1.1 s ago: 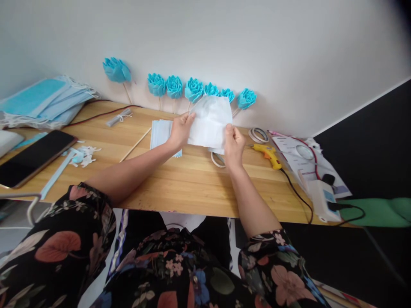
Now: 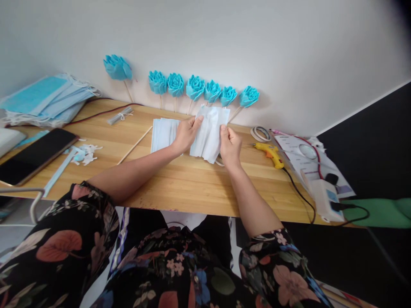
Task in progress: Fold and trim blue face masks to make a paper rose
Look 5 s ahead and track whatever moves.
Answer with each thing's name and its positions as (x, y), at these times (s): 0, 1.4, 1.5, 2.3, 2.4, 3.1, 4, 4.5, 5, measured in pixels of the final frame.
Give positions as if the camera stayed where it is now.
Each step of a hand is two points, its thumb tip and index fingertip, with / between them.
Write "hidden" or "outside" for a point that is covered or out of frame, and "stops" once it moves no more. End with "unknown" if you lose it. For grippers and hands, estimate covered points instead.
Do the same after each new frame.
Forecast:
pale blue and white face mask: (209, 133) (209, 143) (209, 144) (208, 141) (209, 141) (208, 140) (210, 133) (211, 136) (207, 124)
left hand: (203, 115)/(192, 129) (210, 122)/(204, 134) (210, 122)/(205, 134) (205, 118)/(194, 130) (204, 119)/(193, 131) (203, 119)/(193, 128) (201, 121)/(194, 131) (200, 117)/(197, 125) (192, 114)/(190, 126)

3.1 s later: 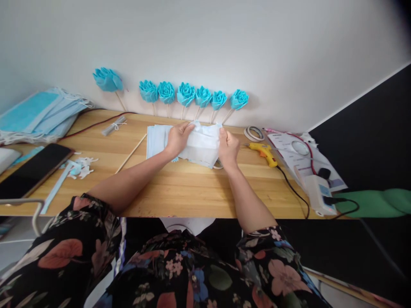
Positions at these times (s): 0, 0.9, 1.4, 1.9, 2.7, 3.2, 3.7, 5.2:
pale blue and white face mask: (202, 145) (203, 137) (204, 140) (199, 129) (197, 133) (200, 140) (197, 153) (199, 154)
left hand: (195, 124)/(187, 133) (194, 126)/(188, 136) (193, 122)/(190, 130) (184, 121)/(183, 132) (183, 130)/(177, 140) (186, 129)/(180, 140) (194, 135)/(193, 141) (202, 149)/(198, 151)
right hand: (222, 126)/(224, 142) (218, 128)/(223, 144) (224, 126)/(227, 142) (215, 130)/(219, 144) (209, 132)/(214, 147) (218, 128)/(215, 135) (209, 133)/(208, 131) (218, 129)/(212, 139)

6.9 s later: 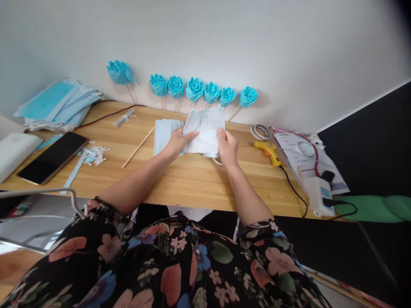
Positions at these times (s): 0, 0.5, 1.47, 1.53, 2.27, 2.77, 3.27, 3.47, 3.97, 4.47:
pale blue and white face mask: (204, 132) (206, 133) (201, 147) (202, 146) (200, 135) (208, 135) (198, 126) (203, 125) (208, 121) (201, 130)
left hand: (200, 131)/(197, 131) (196, 127)/(189, 134) (196, 128)/(189, 138) (195, 128)/(188, 137) (190, 119)/(189, 132) (197, 129)/(192, 137) (190, 120)/(188, 129) (194, 124)/(192, 133) (199, 132)/(197, 127) (192, 126)/(191, 127)
right hand: (220, 128)/(222, 142) (221, 127)/(220, 135) (214, 130)/(220, 143) (215, 129)/(223, 143) (214, 130)/(217, 142) (220, 126)/(228, 141) (210, 133)/(217, 145) (214, 130)/(220, 143) (224, 125)/(225, 140) (213, 130)/(213, 140)

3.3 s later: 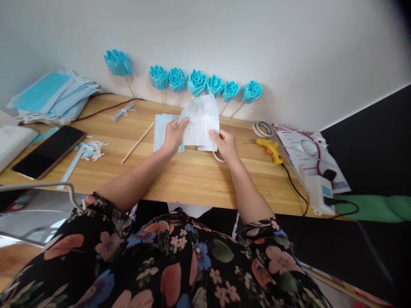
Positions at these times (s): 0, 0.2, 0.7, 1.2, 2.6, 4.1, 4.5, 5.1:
pale blue and white face mask: (200, 121) (204, 120) (210, 116) (202, 125) (215, 148) (212, 141) (203, 160) (191, 120)
left hand: (191, 115)/(189, 124) (195, 119)/(193, 129) (200, 128)/(198, 122) (194, 121)/(192, 122) (209, 162)/(202, 161) (182, 106)/(197, 117) (210, 158)/(209, 156) (195, 121)/(194, 117)
right hand: (212, 129)/(218, 141) (216, 126)/(222, 140) (226, 121)/(226, 136) (215, 126)/(214, 137) (228, 121)/(227, 128) (234, 121)/(229, 127) (210, 134)/(210, 137) (221, 126)/(208, 127)

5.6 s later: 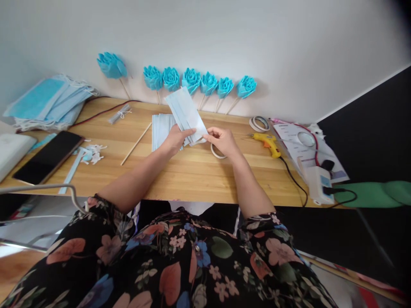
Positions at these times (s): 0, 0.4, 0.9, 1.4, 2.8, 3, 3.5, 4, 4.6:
pale blue and white face mask: (186, 116) (181, 111) (180, 113) (183, 113) (197, 94) (199, 93) (197, 87) stops
white-handled scissors: (215, 146) (215, 146) (227, 151) (232, 180) (225, 126) (220, 128) (214, 129) (210, 128) (210, 127)
right hand: (203, 136)/(204, 136) (217, 134)/(216, 134) (220, 147)/(222, 137) (223, 158)/(213, 152) (213, 130)/(206, 124) (210, 132)/(204, 124) stops

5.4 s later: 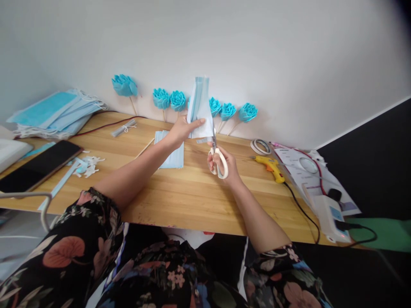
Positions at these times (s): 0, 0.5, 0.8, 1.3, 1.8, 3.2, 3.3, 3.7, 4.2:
left hand: (207, 119)/(204, 118) (207, 119)/(204, 118) (206, 120)/(205, 118) (208, 125)/(206, 122) (211, 130)/(209, 125) stops

